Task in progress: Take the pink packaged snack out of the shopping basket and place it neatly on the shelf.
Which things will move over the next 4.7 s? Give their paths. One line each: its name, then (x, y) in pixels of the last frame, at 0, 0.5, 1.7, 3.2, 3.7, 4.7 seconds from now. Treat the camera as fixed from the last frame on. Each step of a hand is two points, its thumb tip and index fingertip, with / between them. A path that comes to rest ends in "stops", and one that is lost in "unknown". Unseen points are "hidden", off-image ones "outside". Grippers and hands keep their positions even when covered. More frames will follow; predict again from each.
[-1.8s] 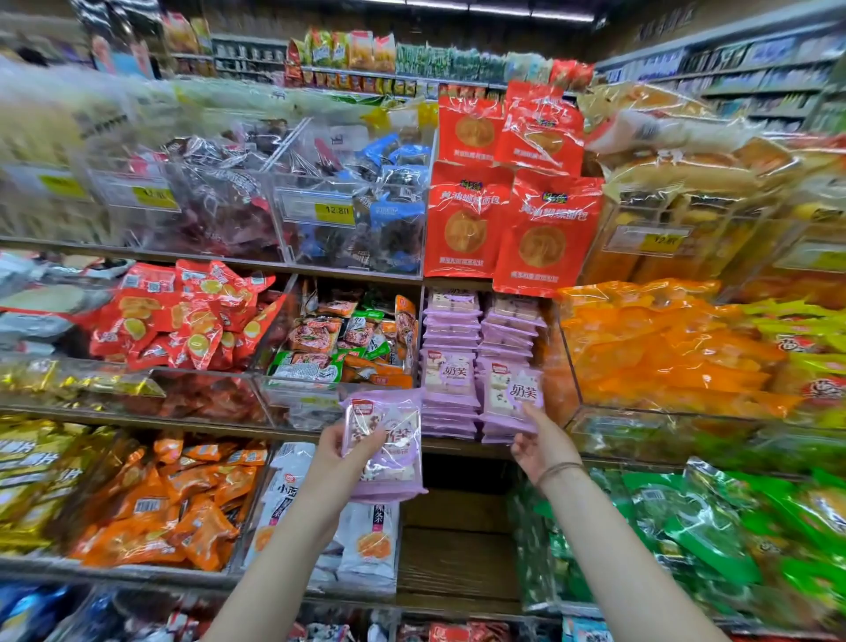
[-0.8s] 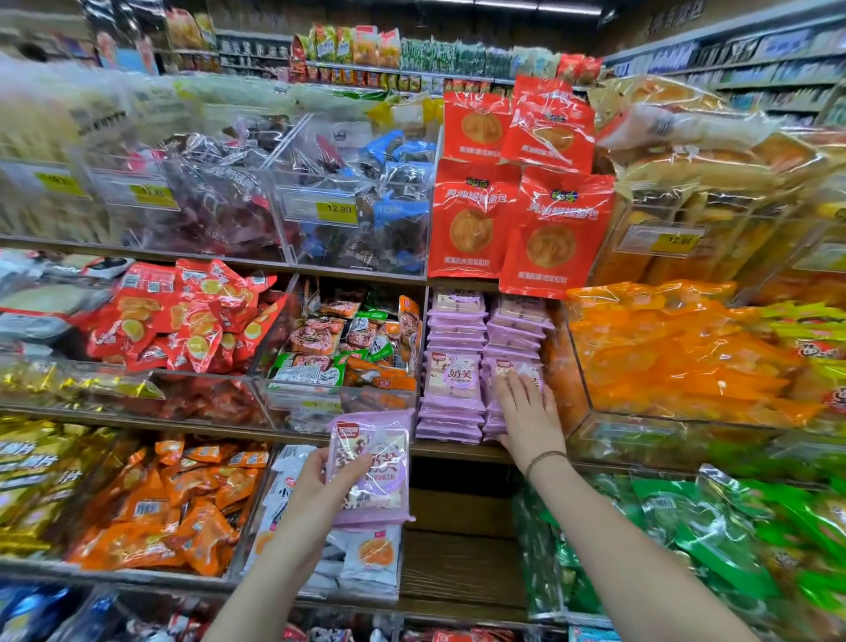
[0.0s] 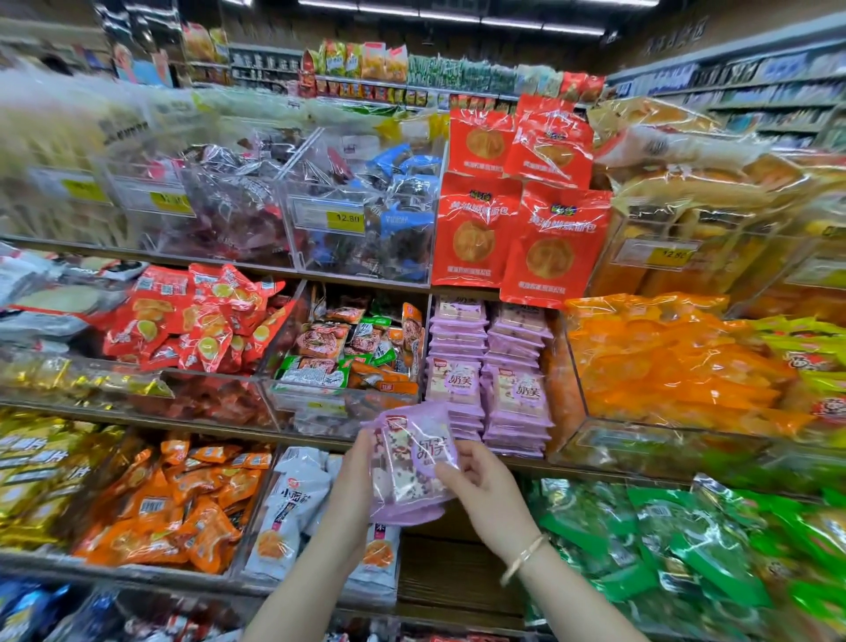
pink snack packet: (418, 454) (456, 365) (457, 373) (457, 373) (457, 373) hidden
pink snack packet: (387, 487) (358, 453) (513, 387) (517, 371) (517, 371) hidden
left hand: (372, 428)/(401, 441) (342, 438)/(346, 440) (423, 406)/(402, 402) (420, 399)/(400, 405) (431, 560)/(432, 556) outside
right hand: (432, 466)/(434, 450) (470, 366)/(481, 368) (526, 394)/(531, 392) (494, 438)/(501, 368) (524, 506)/(529, 476) unknown

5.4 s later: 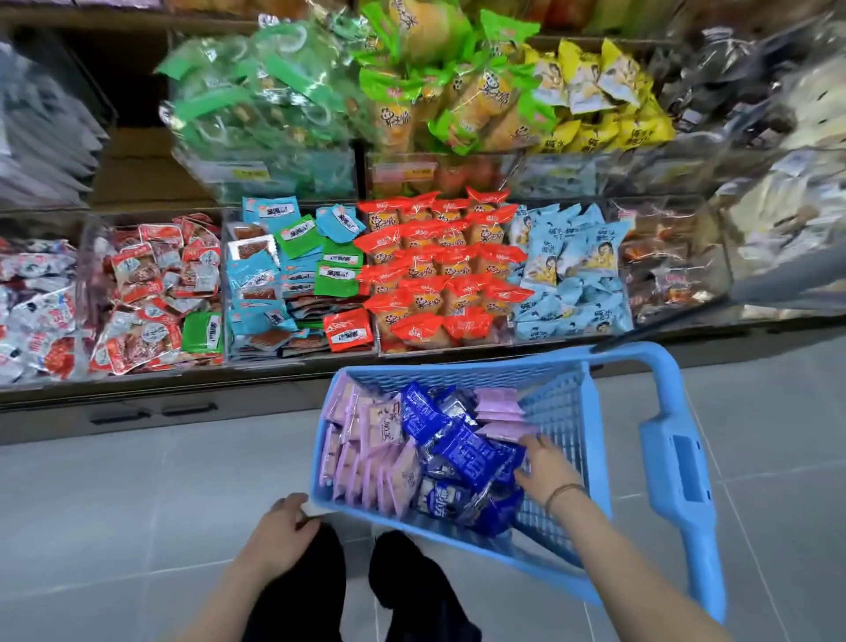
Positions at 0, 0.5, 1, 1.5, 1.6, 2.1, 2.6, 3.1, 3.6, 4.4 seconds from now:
bunch of pink snack packets: (502, 414) (492, 409) (497, 403) (464, 474) (460, 466) (420, 442) (399, 405) (400, 430) (395, 412) (333, 445)
left hand: (314, 524)/(306, 504) (334, 498)/(322, 466) (330, 494)/(321, 462) (422, 485)/(440, 411) (425, 480)/(431, 414) (396, 399)/(387, 395) (400, 420)/(377, 385) (369, 374)/(385, 390) (353, 398)/(360, 380) (337, 456)/(321, 432)
right hand: (518, 468)/(521, 440) (508, 436)/(493, 390) (509, 422)/(505, 385) (477, 474)/(452, 440) (468, 466)/(439, 430) (422, 434)/(423, 372) (410, 388)/(421, 387) (401, 435)/(400, 425) (427, 420)/(416, 408) (394, 415)/(381, 422)

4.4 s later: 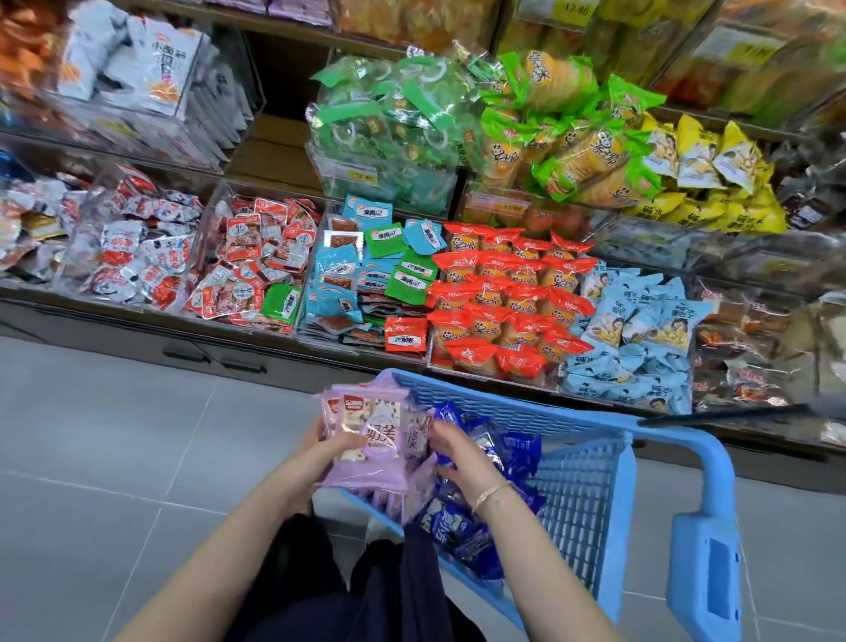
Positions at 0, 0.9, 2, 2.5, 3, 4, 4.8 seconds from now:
bunch of pink snack packets: (369, 434) (219, 496) (23, 340) (43, 247) outside outside outside
pink snack packet: hidden (428, 489) (212, 357) (203, 221) outside outside outside
left hand: (371, 445)/(360, 419) (227, 500)/(214, 482) (11, 340)/(42, 333) (23, 242)/(51, 245) outside/(5, 40) outside outside
right hand: (430, 424)/(415, 427) (426, 471)/(423, 483) (239, 378)/(256, 354) (243, 257)/(233, 243) (232, 40)/(236, 21) outside outside

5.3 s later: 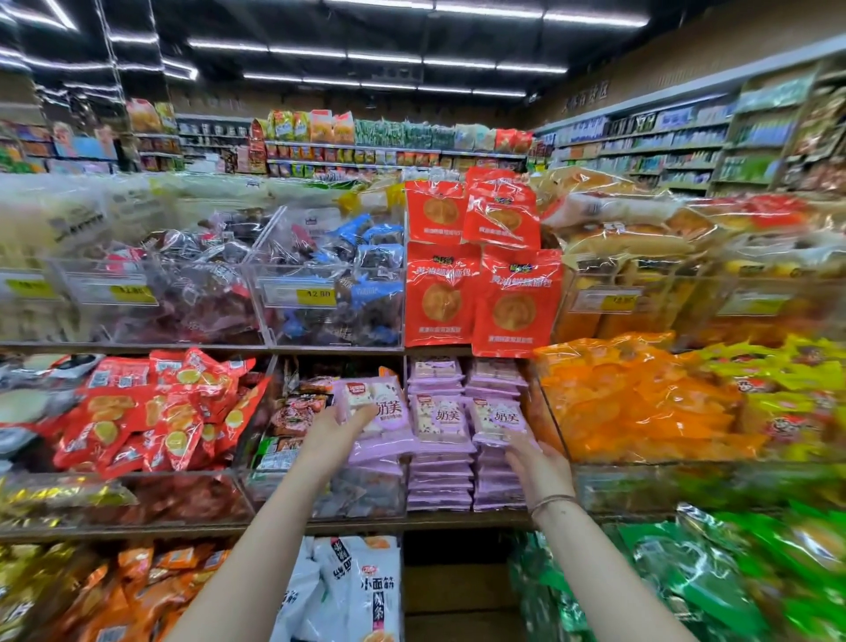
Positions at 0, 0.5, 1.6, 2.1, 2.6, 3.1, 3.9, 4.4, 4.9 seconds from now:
bunch of pink snack packets: (374, 417) (387, 424) (385, 427) (383, 429) (382, 430) (380, 421) (505, 412) stops
pink snack packet: hidden hidden (398, 416) (441, 404) stops
left hand: (375, 402)/(350, 404) (385, 407)/(353, 401) (388, 408)/(352, 401) (370, 412)/(353, 399) (371, 412)/(355, 399) (368, 403)/(356, 392) (440, 448)/(430, 399) stops
right hand: (505, 437)/(521, 439) (492, 485)/(520, 444) (404, 432)/(414, 433) (469, 409)/(468, 415) (468, 413)/(469, 425) (455, 407)/(464, 396) (519, 440)/(527, 437) (481, 453)/(490, 403) (478, 468)/(487, 390)

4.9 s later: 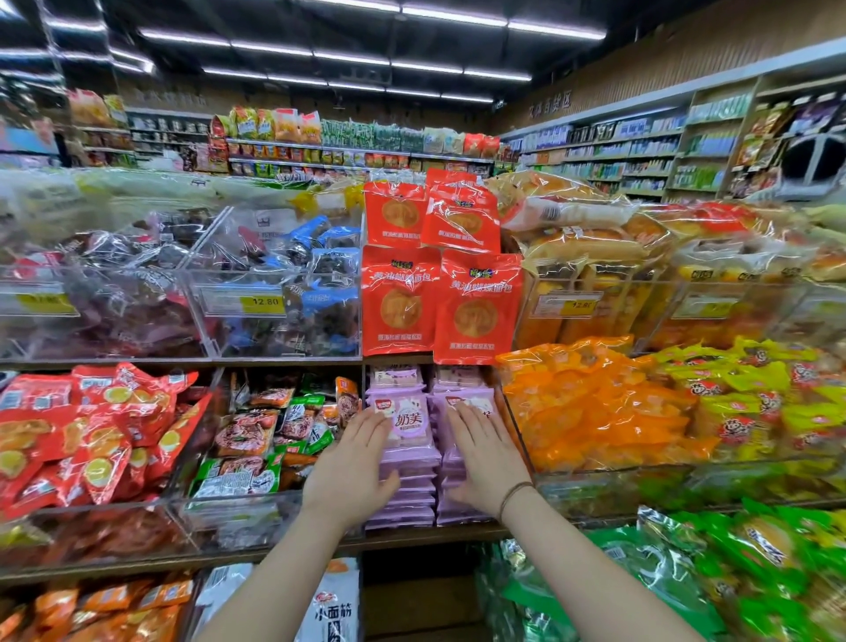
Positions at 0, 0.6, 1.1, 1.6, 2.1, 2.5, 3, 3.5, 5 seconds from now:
left hand: (401, 462)/(393, 409) (405, 468)/(388, 409) outside outside unknown
right hand: (440, 482)/(448, 399) (439, 470)/(450, 394) outside outside unknown

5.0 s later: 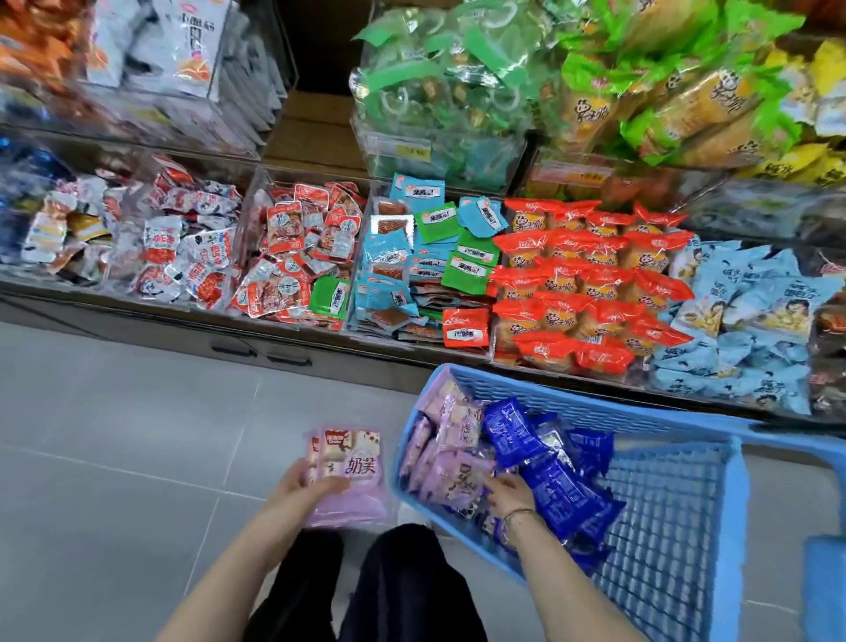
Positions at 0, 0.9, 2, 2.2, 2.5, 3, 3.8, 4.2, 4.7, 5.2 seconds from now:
bunch of pink snack packets: (345, 474) (322, 501) (141, 306) (86, 260) (62, 161) outside outside outside outside outside
pink snack packet: (459, 481) (458, 483) (352, 301) (246, 244) (168, 115) outside outside outside outside outside
left hand: (352, 489)/(342, 464) (330, 511)/(322, 489) (123, 314)/(151, 300) (67, 268)/(106, 253) (41, 163)/(77, 158) outside outside outside outside outside
right hand: (478, 478)/(484, 482) (469, 490)/(480, 463) (415, 324)/(400, 318) (339, 250)/(322, 245) (238, 193)/(259, 162) outside outside outside outside outside

